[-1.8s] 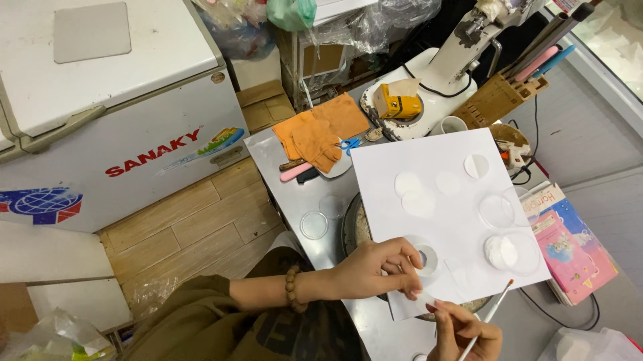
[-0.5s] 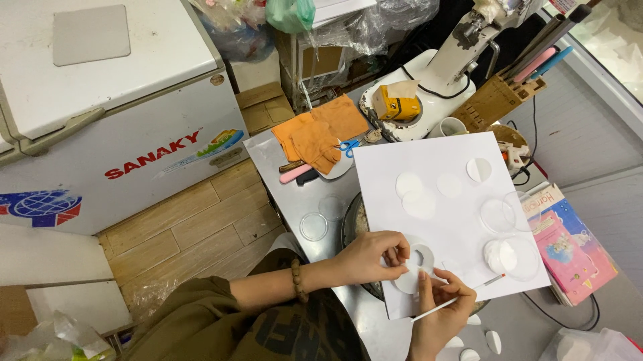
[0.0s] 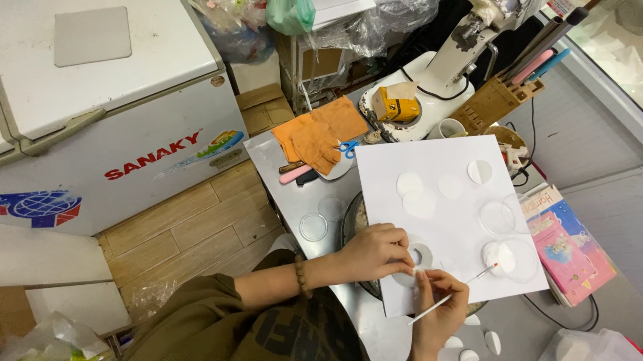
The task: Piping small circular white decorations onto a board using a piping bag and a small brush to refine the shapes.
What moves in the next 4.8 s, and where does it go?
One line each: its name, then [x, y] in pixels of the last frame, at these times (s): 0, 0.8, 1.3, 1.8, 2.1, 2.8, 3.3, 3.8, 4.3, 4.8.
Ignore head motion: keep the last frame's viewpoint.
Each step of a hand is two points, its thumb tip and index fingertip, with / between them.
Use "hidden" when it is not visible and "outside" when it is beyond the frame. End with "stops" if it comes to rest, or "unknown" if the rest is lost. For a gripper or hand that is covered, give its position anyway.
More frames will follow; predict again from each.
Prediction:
thin white paintbrush: [454, 293] [475, 297] [524, 206] [508, 270] [463, 269] [475, 309] [455, 294] [453, 290] [447, 278] [478, 293]
thin white round petal: hidden hidden hidden [411, 197] [431, 246] [433, 283] [414, 273] [411, 271] [407, 266] [412, 272]
left hand: [411, 275]/[407, 265] [408, 268]/[408, 261] [406, 220]/[409, 193] [418, 199]/[423, 182] [433, 243]/[436, 229] [407, 255]/[399, 246] [409, 264]/[397, 262] [408, 262]/[394, 262] [409, 264]/[407, 258] [402, 274]/[403, 261]
right hand: [421, 274]/[436, 282] [470, 295]/[465, 268] [533, 188]/[523, 203] [496, 253]/[491, 236] [439, 250]/[448, 242] [445, 288]/[462, 299] [432, 268]/[447, 286] [428, 266]/[442, 285] [419, 264]/[434, 275] [470, 282]/[464, 257]

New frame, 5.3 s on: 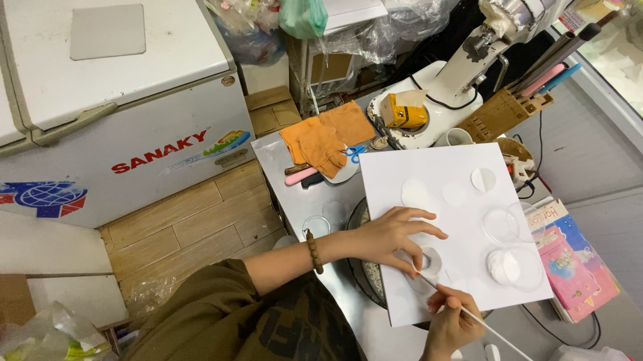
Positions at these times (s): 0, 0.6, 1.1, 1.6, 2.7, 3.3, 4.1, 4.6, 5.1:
thin white paintbrush: [474, 317] [472, 314] [479, 318] [471, 314] [454, 305] [464, 321] [453, 309] [449, 307] [456, 291]
thin white round petal: hidden hidden hidden [411, 201] [409, 282] [420, 289] [410, 284] [407, 282] [415, 277]
left hand: [409, 283]/[409, 271] [412, 283]/[410, 271] [404, 277]/[406, 268] [412, 219]/[414, 187] [412, 272]/[399, 261] [417, 285]/[409, 277] [413, 273]/[399, 260] [415, 280]/[411, 270] [415, 279]/[411, 270]
right hand: [453, 293]/[440, 288] [446, 283]/[436, 281] [471, 298]/[450, 292] [479, 316]/[469, 297] [419, 285]/[451, 293] [435, 292]/[460, 305] [426, 280]/[450, 294] [422, 279]/[443, 295] [434, 277]/[451, 271]

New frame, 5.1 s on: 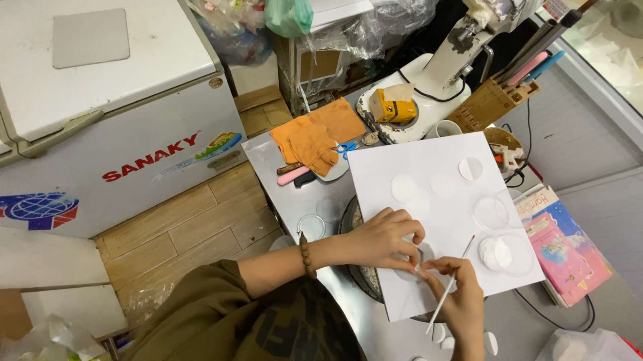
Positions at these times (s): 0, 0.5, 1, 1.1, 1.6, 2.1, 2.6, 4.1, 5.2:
thin white paintbrush: [450, 285] [547, 213] [524, 203] [525, 206] [492, 299] [470, 298] [477, 295] [518, 216] [452, 298]
thin white round petal: hidden hidden hidden hidden hidden hidden hidden [405, 192] [407, 273]
white petal flower on ring mold: [419, 257] [414, 255] [415, 254] [415, 254] [419, 252] [418, 252] [419, 252] [408, 246] [408, 246]
left hand: [409, 275]/[405, 266] [406, 270]/[399, 263] [406, 271]/[398, 262] [406, 270]/[399, 262] [412, 277]/[405, 263] [412, 275]/[403, 262] [412, 275]/[404, 262] [407, 211]/[405, 177] [405, 261]/[398, 254]
right hand: [428, 272]/[444, 265] [539, 191]/[524, 196] [502, 192]/[510, 210] [506, 194]/[511, 211] [468, 276]/[458, 274] [440, 273]/[432, 271] [454, 273]/[441, 273] [514, 202]/[513, 216] [418, 280]/[444, 288]

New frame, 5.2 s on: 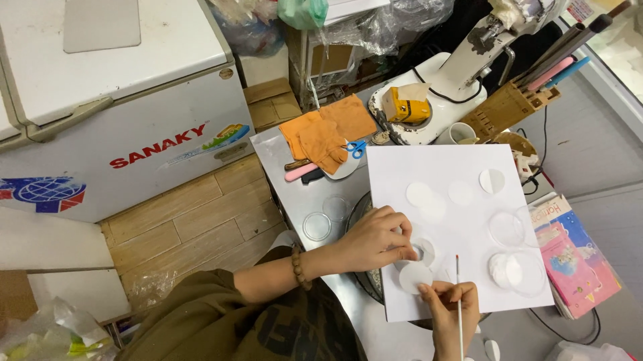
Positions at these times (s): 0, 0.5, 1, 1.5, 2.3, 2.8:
thin white paintbrush: [459, 306] [452, 302] [447, 294] [447, 284] [474, 321] [471, 319]
thin white round petal: [415, 278] [410, 274] [405, 272] [405, 267] stops
right hand: [425, 285]/[451, 295] [428, 272]/[442, 290] [420, 270]/[441, 288] [424, 269]/[437, 277] [466, 296]/[442, 291] [460, 296]/[431, 280]

